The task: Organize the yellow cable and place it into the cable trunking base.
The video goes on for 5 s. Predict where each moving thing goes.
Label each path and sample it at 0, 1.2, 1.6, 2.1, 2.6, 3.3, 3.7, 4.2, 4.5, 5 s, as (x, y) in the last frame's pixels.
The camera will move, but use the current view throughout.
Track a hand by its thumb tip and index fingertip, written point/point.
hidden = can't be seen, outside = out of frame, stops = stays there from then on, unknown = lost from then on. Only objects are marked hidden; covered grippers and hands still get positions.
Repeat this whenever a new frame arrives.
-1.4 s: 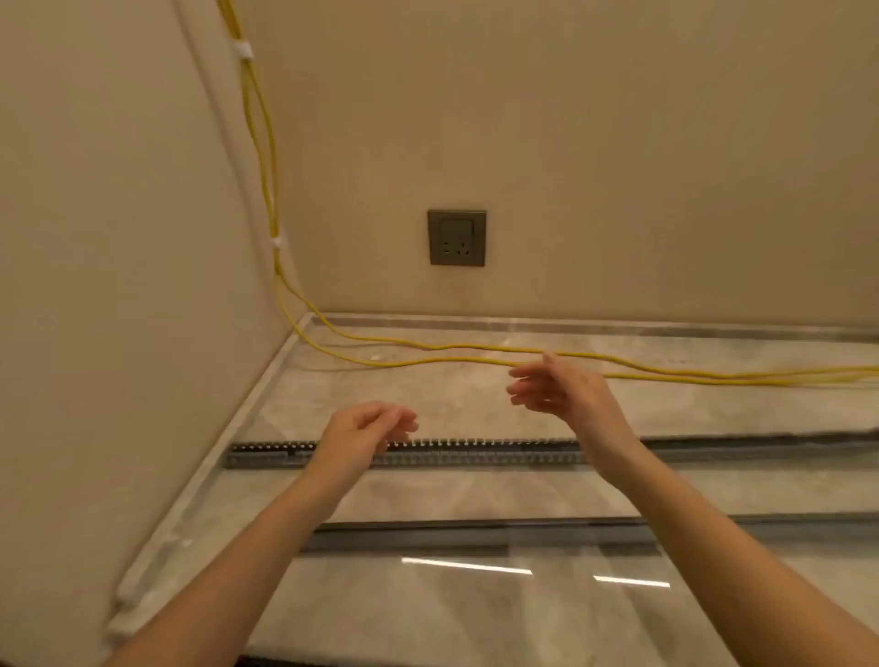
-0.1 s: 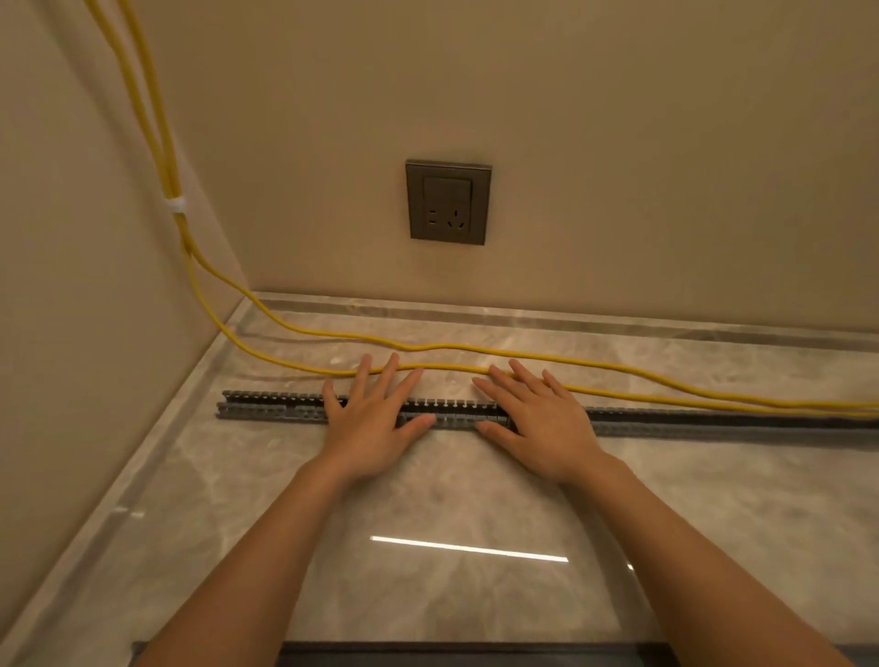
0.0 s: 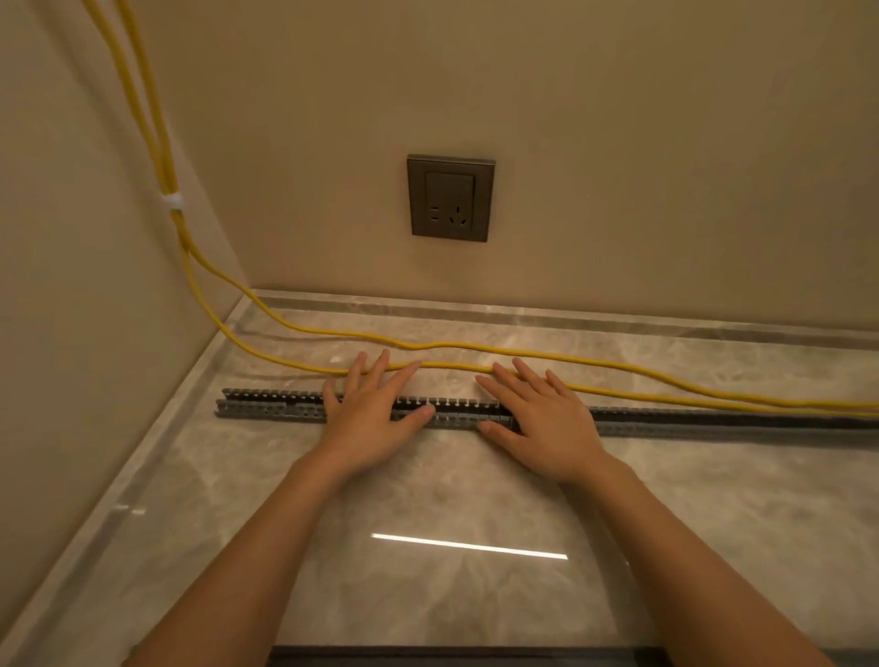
yellow cable: (445, 356) (373, 356) (383, 344) (367, 339) (338, 366) (345, 399) (350, 405) (360, 407) (358, 410) (338, 407)
left hand: (431, 402)/(419, 358) (323, 376)/(326, 327) (285, 338)/(277, 332) (250, 341)/(258, 336) (239, 377)/(236, 384) (204, 413)/(203, 410) (239, 401)/(264, 359) (304, 445)/(314, 394) (336, 436)/(331, 401) (412, 433)/(412, 406)
right hand: (479, 418)/(478, 368) (390, 368)/(397, 333) (426, 345)/(432, 344) (415, 342)/(408, 327) (363, 368)/(348, 355) (393, 411)/(373, 395) (388, 442)/(378, 388) (376, 452)/(374, 390) (374, 455)/(373, 386) (430, 435)/(408, 396)

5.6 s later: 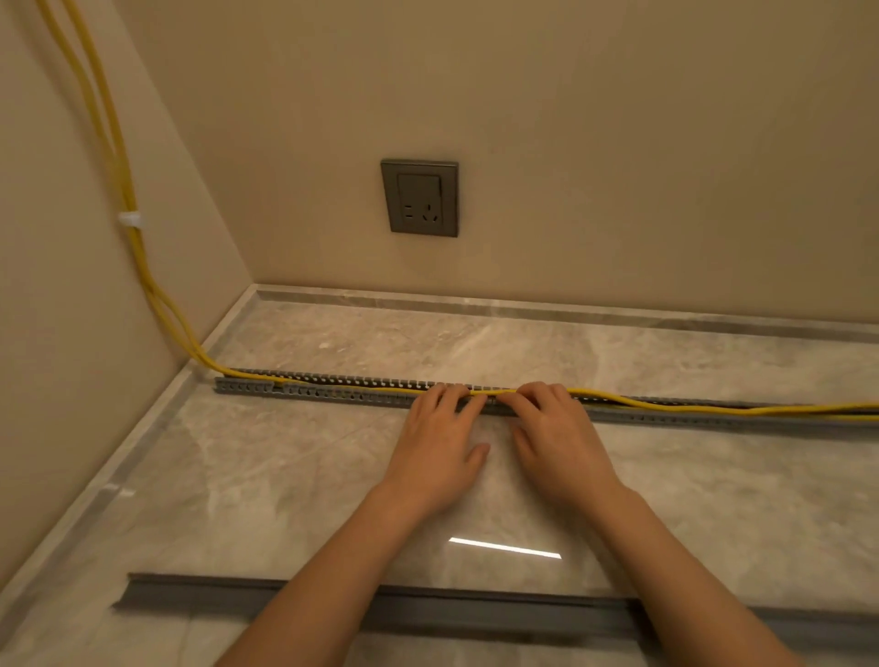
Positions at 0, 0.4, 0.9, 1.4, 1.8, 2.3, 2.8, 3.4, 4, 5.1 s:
yellow cable: (357, 388) (363, 388) (378, 389) (402, 388) (479, 392) (581, 397) (600, 399) (574, 402) (611, 405) (670, 410)
left hand: (490, 439)/(486, 386) (496, 435)/(483, 389) (566, 418)/(573, 385) (667, 441)/(673, 394) (763, 460)/(759, 404) (866, 451)/(833, 409) (845, 455)/(828, 416) (832, 456)/(818, 414) outside/(855, 360) (839, 389)/(801, 356)
right hand: (517, 426)/(501, 395) (521, 435)/(524, 396) (567, 447)/(556, 399) (676, 451)/(675, 405) (784, 448)/(775, 404) outside/(876, 398) outside/(876, 398) outside outside outside

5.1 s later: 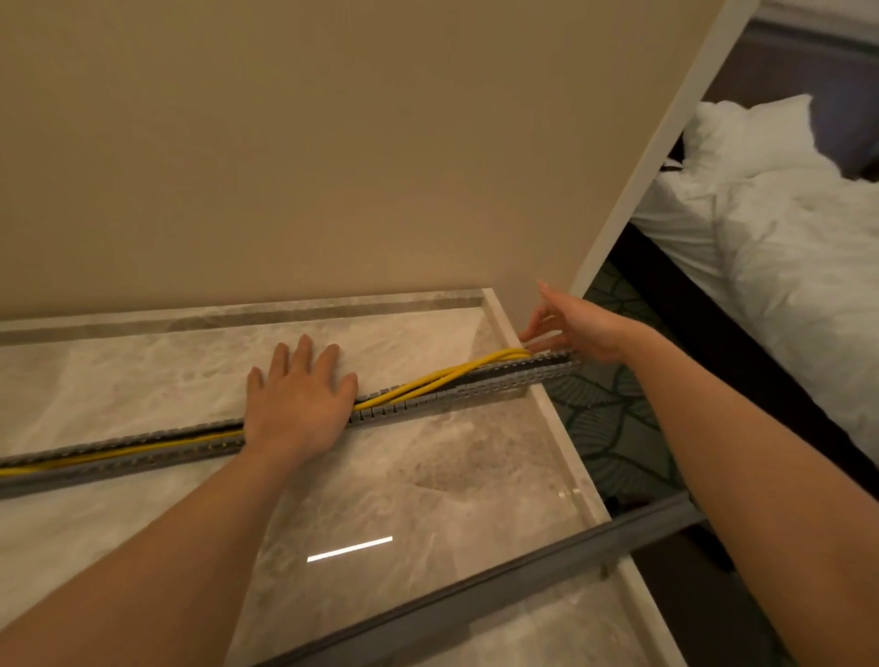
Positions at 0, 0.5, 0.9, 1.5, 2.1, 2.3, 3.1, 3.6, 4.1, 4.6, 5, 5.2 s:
yellow cable: (110, 452) (120, 453) (125, 451) (129, 450) (130, 450) (127, 451) (107, 454) (99, 456) (97, 458) (112, 453) (125, 451) (130, 451)
right hand: (535, 284)/(530, 329) (548, 354)/(534, 384) (548, 375)/(542, 385) (567, 315)/(577, 343) (570, 330)/(548, 364) (578, 313)/(554, 343) (463, 370)/(447, 367) (428, 385)/(421, 376) (443, 415)/(431, 390) (493, 315)/(481, 354) (592, 327)/(543, 361) (562, 356)/(542, 385)

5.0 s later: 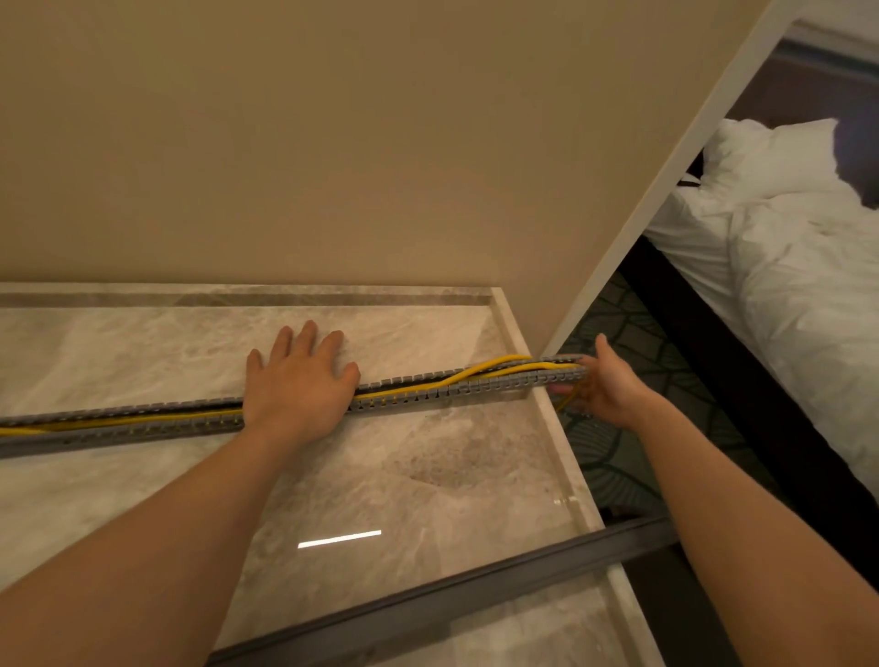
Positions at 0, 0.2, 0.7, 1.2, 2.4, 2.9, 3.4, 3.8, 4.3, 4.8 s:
yellow cable: (124, 421) (124, 422) (131, 421) (129, 420) (123, 421) (118, 421) (3, 417) outside stops
left hand: (350, 357)/(338, 321) (351, 357)/(339, 322) (350, 358)/(338, 324) (349, 358)/(338, 323) (350, 358)/(338, 323) (349, 358)/(338, 324) (353, 366)/(358, 364) (176, 473)/(188, 418) unknown
right hand: (600, 334)/(547, 366) (567, 362)/(544, 390) (557, 370)/(547, 388) (595, 300)/(593, 330) (490, 403)/(505, 361) (516, 385)/(534, 369) (476, 399)/(490, 373) (199, 481)/(207, 399) unknown

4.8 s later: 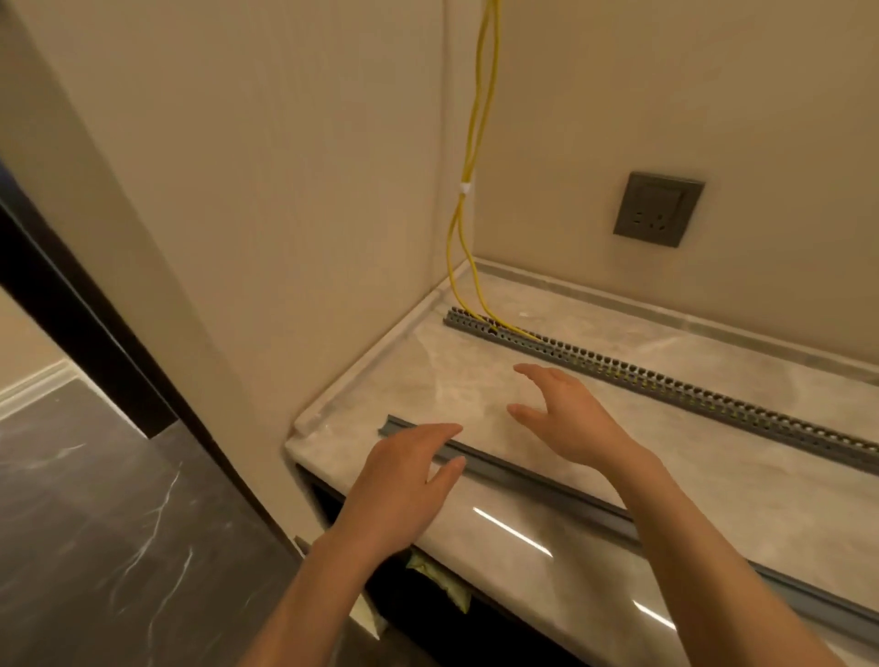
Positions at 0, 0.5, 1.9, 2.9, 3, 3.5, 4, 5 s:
left hand: (466, 451)/(468, 413) (467, 320)/(449, 277) (468, 260)/(469, 260) (457, 278)/(460, 272) (458, 279)/(462, 273) (475, 291)/(473, 289) (469, 291)/(468, 293) (465, 289)/(466, 294)
right hand: (506, 402)/(513, 362) (481, 352)/(500, 307) (518, 331)/(531, 314) (512, 322)/(534, 324) stops

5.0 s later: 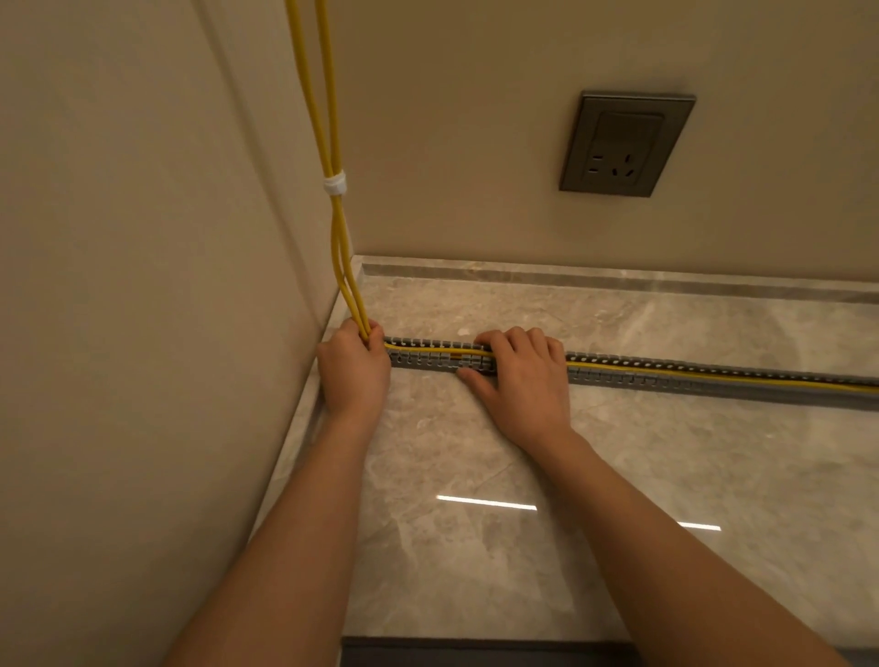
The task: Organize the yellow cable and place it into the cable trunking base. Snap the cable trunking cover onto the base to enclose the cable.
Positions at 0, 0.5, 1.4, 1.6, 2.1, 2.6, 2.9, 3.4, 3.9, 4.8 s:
yellow cable: (467, 352) (455, 354) (465, 375) (465, 375) (465, 375) (465, 375) (465, 375) (465, 375) (342, 296) (313, 294)
gray smooth trunking cover: (549, 653) (549, 653) outside outside (850, 651) (844, 428) (808, 387) (721, 355) (682, 355) (650, 349)
left hand: (373, 323)/(374, 325) (426, 398)/(389, 347) (541, 571)/(530, 548) (521, 508)/(482, 554) (504, 441)/(442, 498) (523, 392)/(504, 355) (532, 365)/(519, 338) (437, 319)/(423, 285) (372, 328)/(383, 303) (364, 299)/(332, 313)
right hand: (462, 363)/(480, 341) (480, 361)/(490, 341) (536, 494)/(542, 494) (542, 502)/(552, 505) (520, 519)/(530, 471) (564, 385)/(565, 350) (565, 362)/(575, 339) (506, 356)/(513, 329) (500, 345)/(502, 336) (470, 360)/(482, 339)

